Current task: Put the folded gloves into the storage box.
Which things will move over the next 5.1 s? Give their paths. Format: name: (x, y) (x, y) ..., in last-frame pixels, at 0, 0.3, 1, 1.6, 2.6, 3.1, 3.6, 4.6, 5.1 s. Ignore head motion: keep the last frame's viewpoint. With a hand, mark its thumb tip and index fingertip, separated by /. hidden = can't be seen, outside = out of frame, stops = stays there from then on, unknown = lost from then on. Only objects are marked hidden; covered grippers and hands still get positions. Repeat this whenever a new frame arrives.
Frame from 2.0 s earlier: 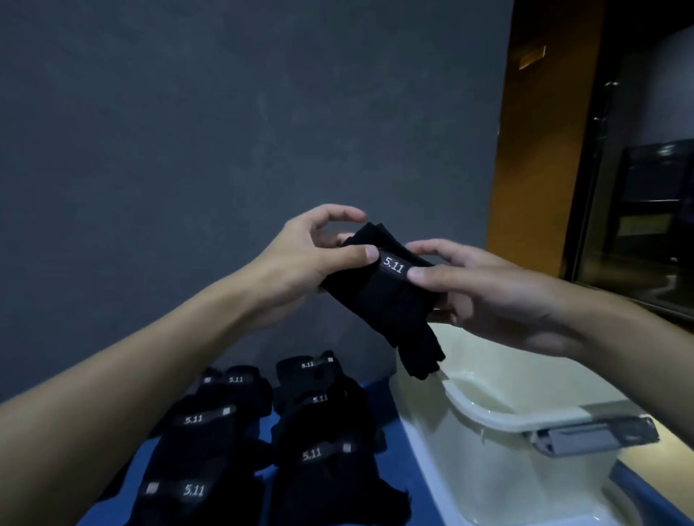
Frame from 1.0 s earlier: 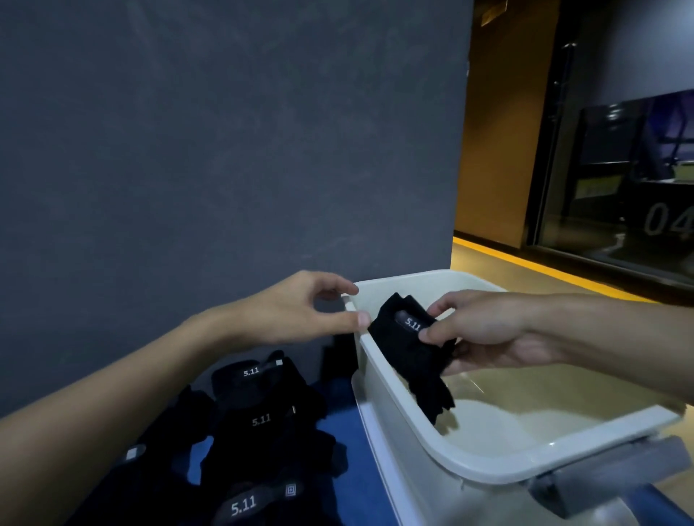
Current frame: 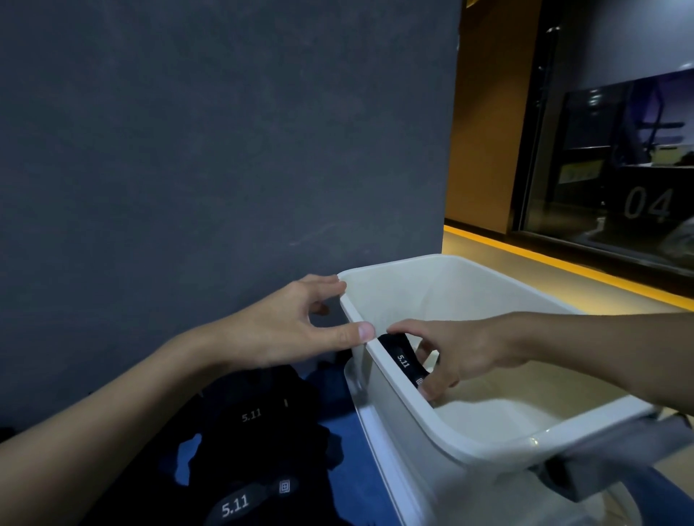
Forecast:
folded black 5.11 gloves: hidden hidden outside outside hidden outside (389, 299) (447, 360) (451, 361)
left hand: (378, 334)/(382, 319) (378, 332)/(389, 320) (212, 370)/(232, 340) outside outside (68, 457)/(91, 304) (358, 243)/(347, 201) (381, 324)/(371, 297) (378, 323)/(368, 298)
right hand: (421, 400)/(386, 336) (415, 396)/(388, 331) (314, 332)/(305, 302) outside outside outside/(164, 354) (396, 279)/(386, 204) (444, 354)/(440, 324) (451, 370)/(423, 314)

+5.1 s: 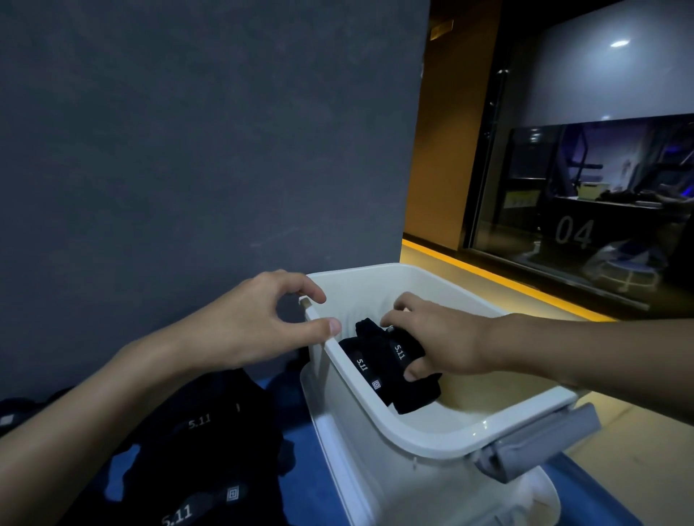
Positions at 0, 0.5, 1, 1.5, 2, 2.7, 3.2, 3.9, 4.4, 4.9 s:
folded black 5.11 gloves: (206, 505) (206, 505) (206, 505) (206, 505) outside outside outside outside (297, 262) (415, 276)
left hand: (337, 325)/(328, 302) (336, 322)/(327, 304) (321, 309)/(312, 295) (60, 510)/(76, 487) outside outside outside (88, 449)/(69, 378) (288, 182)/(261, 141) (369, 261)/(350, 225)
right hand: (403, 374)/(380, 320) (406, 388)/(390, 347) (402, 358)/(386, 309) (215, 406)/(206, 374) outside/(199, 483) outside outside (120, 520)/(153, 438) (330, 246)/(308, 189) (420, 278)/(398, 228)

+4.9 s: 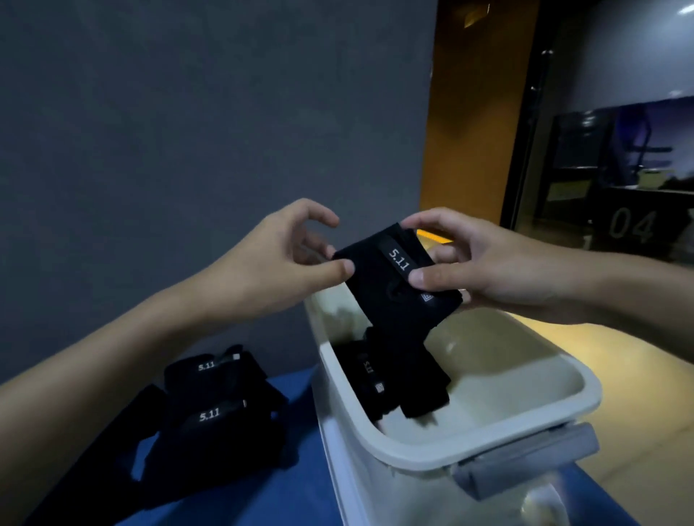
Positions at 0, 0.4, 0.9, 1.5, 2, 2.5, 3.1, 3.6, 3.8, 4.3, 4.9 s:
folded black 5.11 gloves: (397, 284) (396, 357) (392, 409) (392, 413) (398, 416) stops
left hand: (360, 268)/(345, 231) (336, 331)/(339, 309) (339, 333)/(341, 313) (339, 334)/(344, 311) (335, 336)/(344, 315) (335, 337)/(344, 311) (270, 348)/(292, 317) outside outside outside outside
right hand: (410, 284)/(393, 233) (406, 348)/(384, 310) (392, 418)/(366, 385) (404, 419)/(350, 373) (388, 396)/(346, 347) (419, 394)/(375, 349) (373, 349)/(350, 306) (79, 500)/(87, 431) outside outside outside

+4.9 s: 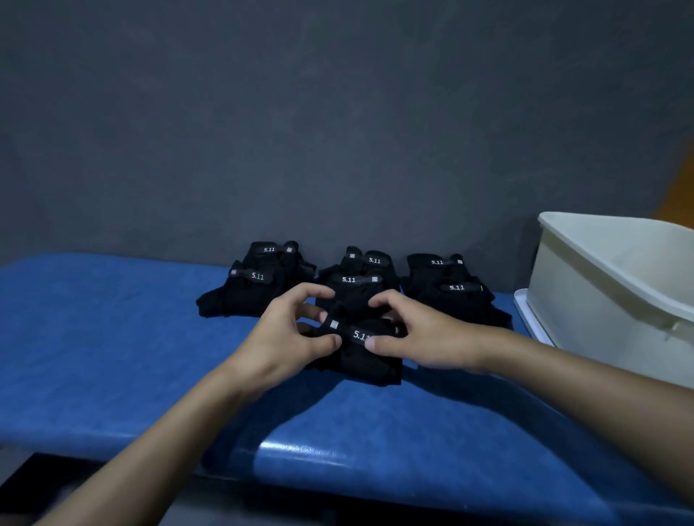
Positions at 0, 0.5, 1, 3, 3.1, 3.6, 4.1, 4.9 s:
folded black 5.11 gloves: (358, 347) (421, 290) (632, 206) outside outside outside outside outside
left hand: (336, 340)/(336, 297) (392, 264)/(397, 232) (642, 156)/(639, 137) outside (692, 321)/outside (686, 334)/outside (683, 325)/outside outside
right hand: (362, 341)/(361, 308) (429, 286)/(425, 256) (672, 191)/(677, 162) outside outside outside unknown

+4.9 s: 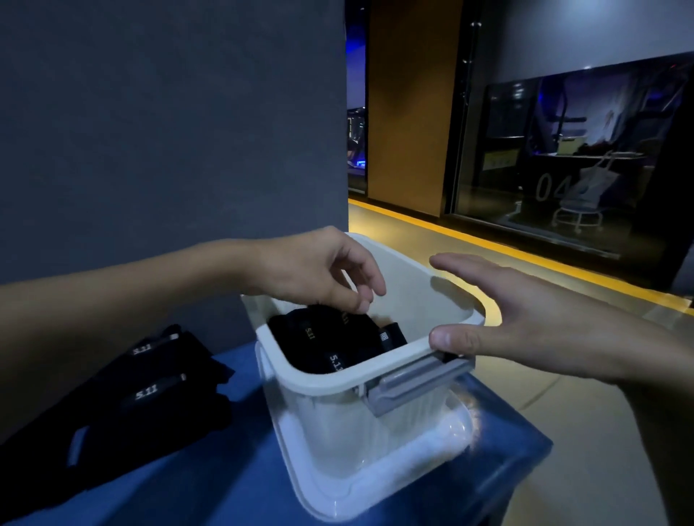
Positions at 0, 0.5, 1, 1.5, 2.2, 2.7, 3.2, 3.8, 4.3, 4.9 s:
folded black 5.11 gloves: (157, 414) (157, 414) (157, 414) (149, 440) (160, 455) (17, 424) (100, 295) (319, 252) (295, 295) (297, 308)
left hand: (366, 308)/(382, 297) (160, 377)/(181, 350) outside/(17, 446) (7, 496)/(36, 454) (0, 488)/(28, 451) outside (77, 199)/(65, 156) (256, 272)/(250, 260) (258, 290)/(253, 270) (257, 290)/(254, 272)
right hand: (436, 343)/(409, 251) (166, 472)/(189, 309) (104, 420)/(137, 362) (143, 408)/(178, 393) (138, 434)/(160, 393) outside/(2, 371) (81, 291)/(100, 189) (325, 249)/(327, 207) (299, 295)/(291, 266) (293, 300)/(296, 268)

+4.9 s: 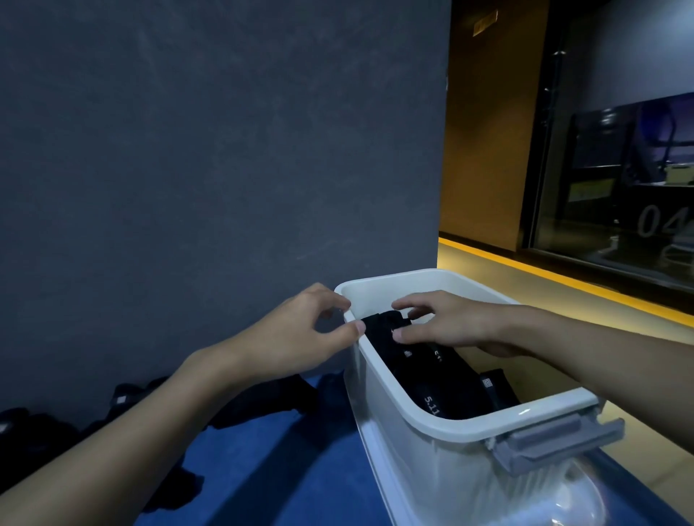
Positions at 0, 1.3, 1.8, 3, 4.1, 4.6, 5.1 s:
folded black 5.11 gloves: (173, 486) (173, 486) (173, 486) (125, 497) (324, 273) (444, 287) (446, 327)
left hand: (361, 322)/(354, 304) (339, 314)/(337, 307) (108, 405)/(116, 389) (76, 495)/(62, 459) (308, 237)/(294, 194) (452, 260)/(451, 237) (461, 305)/(458, 288)
right hand: (390, 334)/(389, 302) (385, 320)/(376, 276) (169, 387)/(174, 356) (118, 489)/(148, 427) (347, 266)/(353, 229) (510, 295)/(508, 246) (532, 348)/(521, 283)

